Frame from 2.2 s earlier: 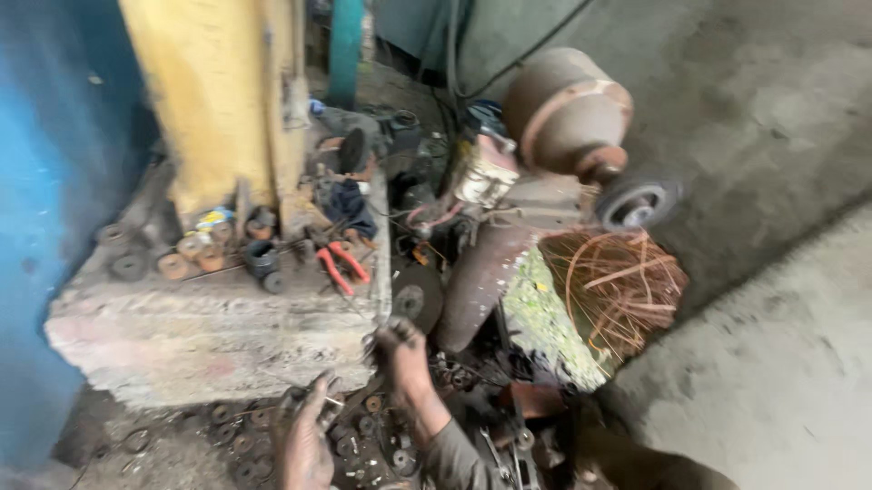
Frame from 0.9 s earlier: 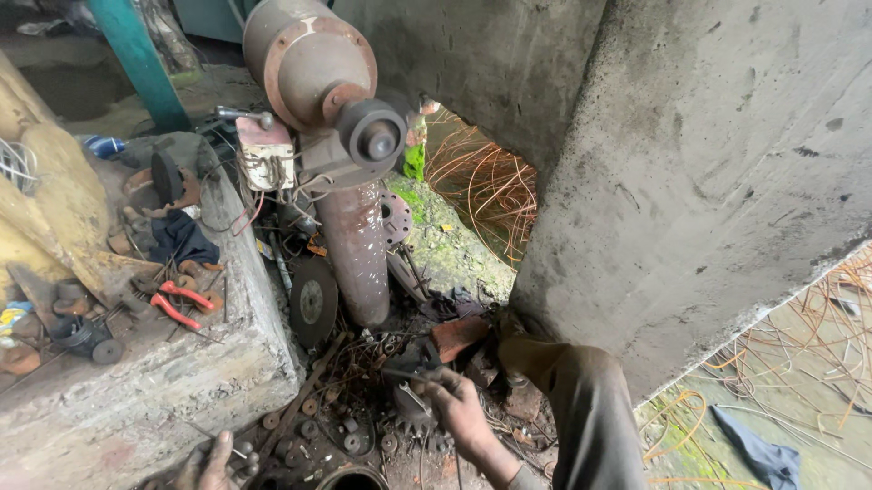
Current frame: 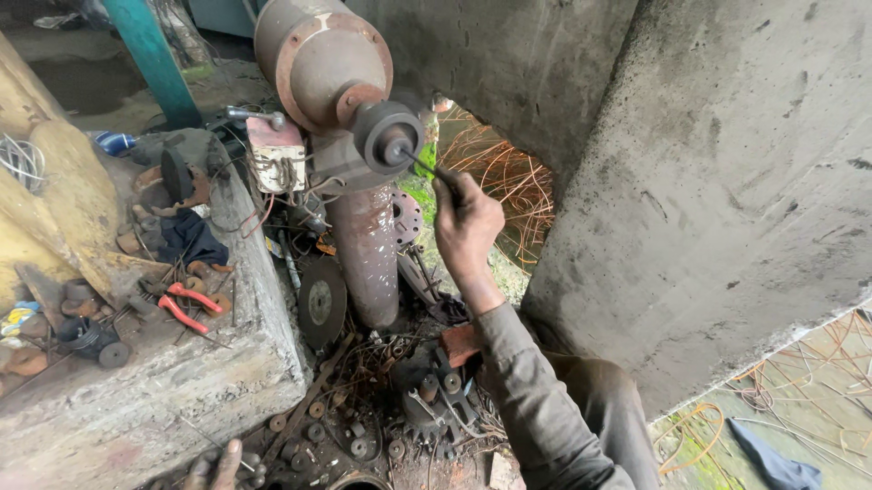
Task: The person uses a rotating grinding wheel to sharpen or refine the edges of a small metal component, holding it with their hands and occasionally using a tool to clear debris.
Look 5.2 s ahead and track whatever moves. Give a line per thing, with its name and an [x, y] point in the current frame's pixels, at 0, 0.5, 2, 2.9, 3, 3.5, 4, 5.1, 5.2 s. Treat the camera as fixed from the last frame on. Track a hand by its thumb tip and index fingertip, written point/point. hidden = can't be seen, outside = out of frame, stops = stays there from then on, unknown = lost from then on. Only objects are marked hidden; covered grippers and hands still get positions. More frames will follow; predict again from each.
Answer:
dark needle file with metal handle: [441, 178] [428, 175] [424, 169] [421, 167] [416, 170] [408, 166] [414, 162] [403, 157] [401, 160]
thin steel needle tool with shiny handle: [229, 455] [216, 460] [240, 454] [240, 451] [241, 455] [253, 467] [250, 466] [257, 474] [255, 477]
left hand: [234, 432]/[235, 438] [239, 427]/[241, 432] [242, 440]/[246, 446] [245, 439]/[244, 445] [244, 437]/[244, 444] [259, 452]/[256, 458] [256, 459]/[253, 462] [261, 468]/[259, 471] [259, 471]/[257, 476]
right hand: [434, 179]/[437, 175] [423, 175]/[422, 167] [416, 159]/[415, 162] [410, 171]/[411, 165] [409, 171]/[411, 165] [400, 174]/[400, 167] [411, 169]/[408, 159] [391, 161]/[387, 159] [392, 157]/[388, 156]

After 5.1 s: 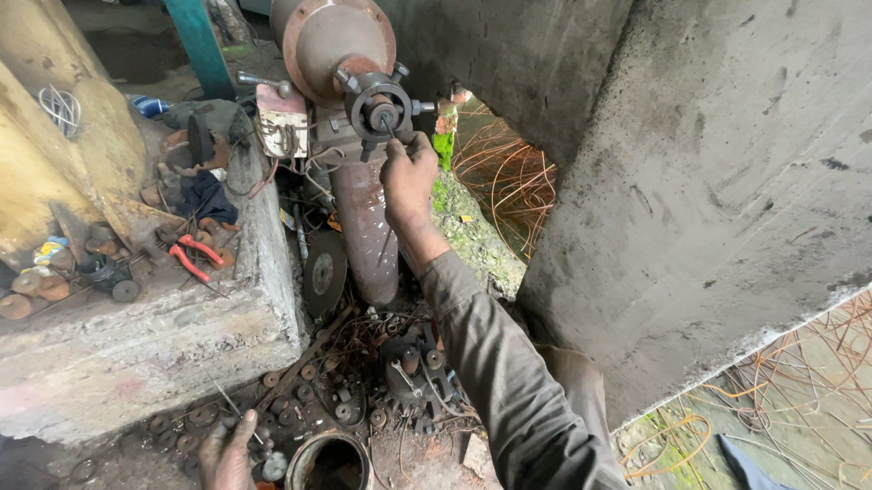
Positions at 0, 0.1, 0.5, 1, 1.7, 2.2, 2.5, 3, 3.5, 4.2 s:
dark needle file with metal handle: [401, 139] [399, 141] [397, 145] [397, 139] [402, 155] [402, 141] [403, 136] [397, 192] [208, 214] [204, 248]
thin steel needle tool with shiny handle: [245, 421] [243, 423] [243, 413] [245, 415] [255, 414] [261, 422] [269, 423] [251, 401] [240, 362] [234, 359]
left hand: [250, 416]/[248, 418] [247, 418]/[245, 423] [249, 410]/[246, 416] [251, 406]/[246, 414] [262, 409]/[258, 414] [266, 419]/[261, 424] [277, 417]/[274, 422] [252, 392]/[252, 402] [237, 359]/[219, 372] [230, 356]/[244, 361]
right hand: [389, 141]/[386, 139] [391, 138]/[387, 137] [393, 142]/[387, 142] [390, 136]/[387, 132] [396, 158]/[393, 156] [397, 150]/[395, 140] [401, 143]/[397, 132] [397, 199]/[393, 193] [214, 217]/[214, 214] [222, 260]/[206, 251]

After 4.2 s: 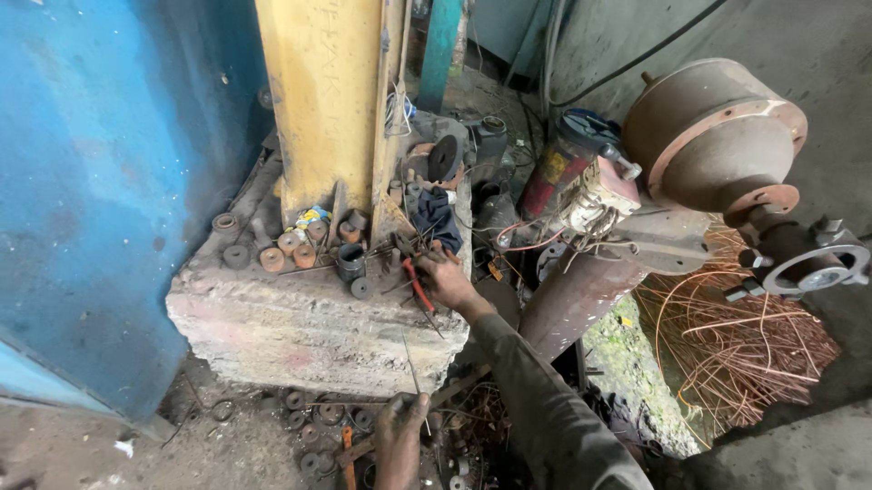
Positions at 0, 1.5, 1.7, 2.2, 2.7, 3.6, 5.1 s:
thin steel needle tool with shiny handle: [421, 400] outside outside [785, 483] [732, 468] [697, 456] outside
small black cup: [352, 261] [352, 261] [352, 261] [352, 261] [352, 261] [331, 244] outside
left hand: [422, 397]/[426, 405] [583, 420]/[585, 427] [540, 367]/[543, 367] [468, 412]/[468, 410] [391, 406]/[384, 398] [336, 245]/[292, 227] outside
right hand: [426, 278]/[417, 263] outside outside outside [746, 471]/[735, 464] [687, 457]/[684, 448] outside

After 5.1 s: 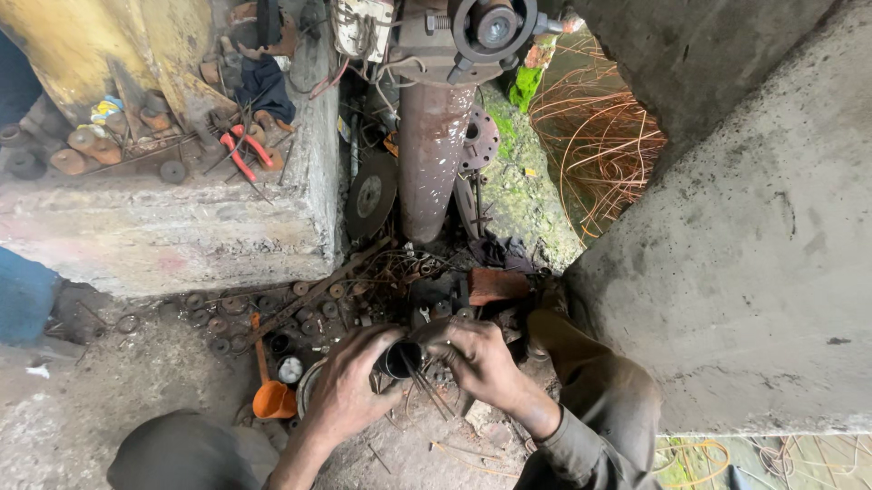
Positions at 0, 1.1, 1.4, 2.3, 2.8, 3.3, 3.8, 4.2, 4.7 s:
thin steel needle tool with shiny handle: [443, 340] [438, 337] [427, 355] [460, 308] [607, 175] [587, 98] [520, 88] [524, 94] [549, 114]
small black cup: [398, 361] [381, 349] [381, 344] [358, 320] [409, 285] [364, 272] [356, 271] [360, 275] [349, 263]
left hand: [404, 380]/[398, 334] [390, 367]/[370, 323] [391, 367]/[370, 320] [396, 336]/[361, 294] [411, 314]/[381, 271] [374, 305]/[340, 265] [367, 305]/[334, 267] [373, 308]/[340, 267] [362, 298]/[330, 256]
right hand: [435, 349]/[424, 347] [436, 347]/[442, 350] [420, 375]/[421, 375] [470, 307]/[471, 308] [632, 185]/[629, 188] [603, 103]/[601, 109] [510, 107]/[517, 115] [526, 121]/[523, 115] [547, 124]/[556, 127]

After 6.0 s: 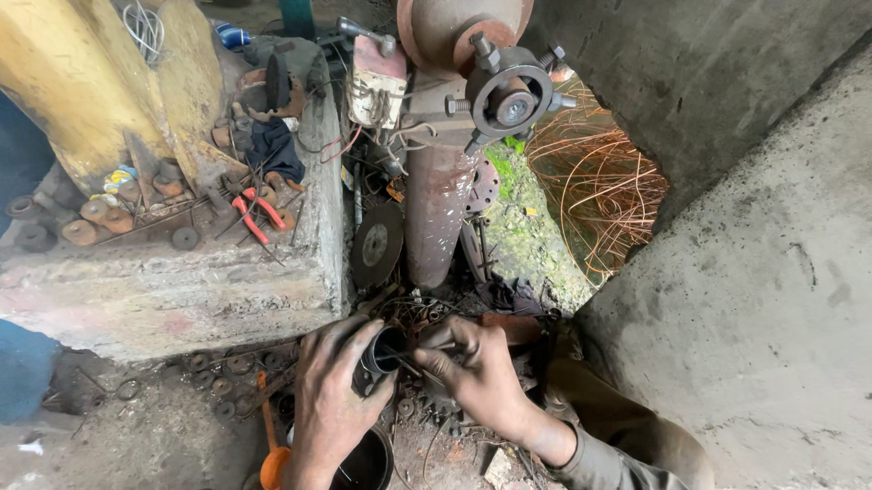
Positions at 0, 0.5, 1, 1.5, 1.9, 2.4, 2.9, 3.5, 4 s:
thin steel needle tool with shiny handle: [433, 351] [445, 320] [454, 310] [462, 304] [472, 300] [584, 213] [605, 144] [556, 150] [526, 147]
small black cup: [384, 353] [372, 343] [377, 327] [383, 329] [392, 327] [466, 234] [459, 262] [389, 370] [369, 374]
left hand: [391, 378]/[371, 322] [388, 363]/[358, 312] [397, 344]/[365, 298] [402, 348]/[371, 302] [410, 344]/[379, 298] [487, 255]/[462, 209] [479, 285]/[458, 236] [401, 381]/[388, 335] [421, 316]/[403, 270]
right hand: [423, 357]/[431, 362] [461, 316]/[464, 318] [473, 305]/[475, 309] [476, 297]/[478, 300] [488, 294]/[490, 297] [603, 207]/[604, 210] [620, 143]/[620, 145] [552, 157]/[561, 161] [541, 184]/[528, 177]

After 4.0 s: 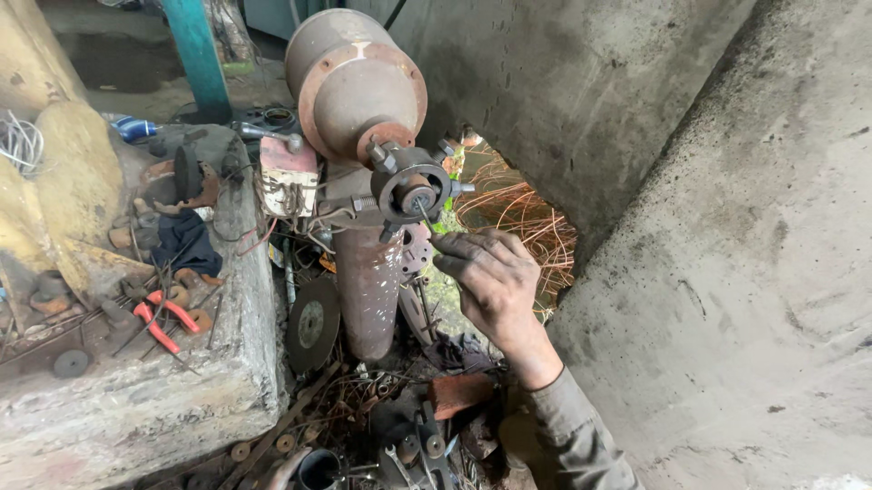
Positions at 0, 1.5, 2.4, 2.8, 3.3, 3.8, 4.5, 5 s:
thin steel needle tool with shiny handle: [436, 234] [450, 235] [442, 222] [452, 225] [441, 234] [441, 237] [471, 408] [410, 466]
small black cup: [317, 472] [325, 463] [330, 461] [331, 460] [329, 459] [326, 461] [377, 444] [372, 475]
left hand: [368, 395]/[345, 350] [337, 475]/[315, 437] [343, 479]/[318, 438] [344, 479]/[319, 436] [347, 475]/[320, 435] [339, 483]/[314, 439] [390, 465]/[361, 415] outside/[353, 440]
right hand: [456, 265]/[441, 262] [440, 255]/[458, 257] [443, 239]/[455, 245] [462, 237]/[466, 246] [438, 249]/[457, 259] [427, 255]/[449, 266] [480, 413]/[504, 410] [413, 482]/[429, 463]

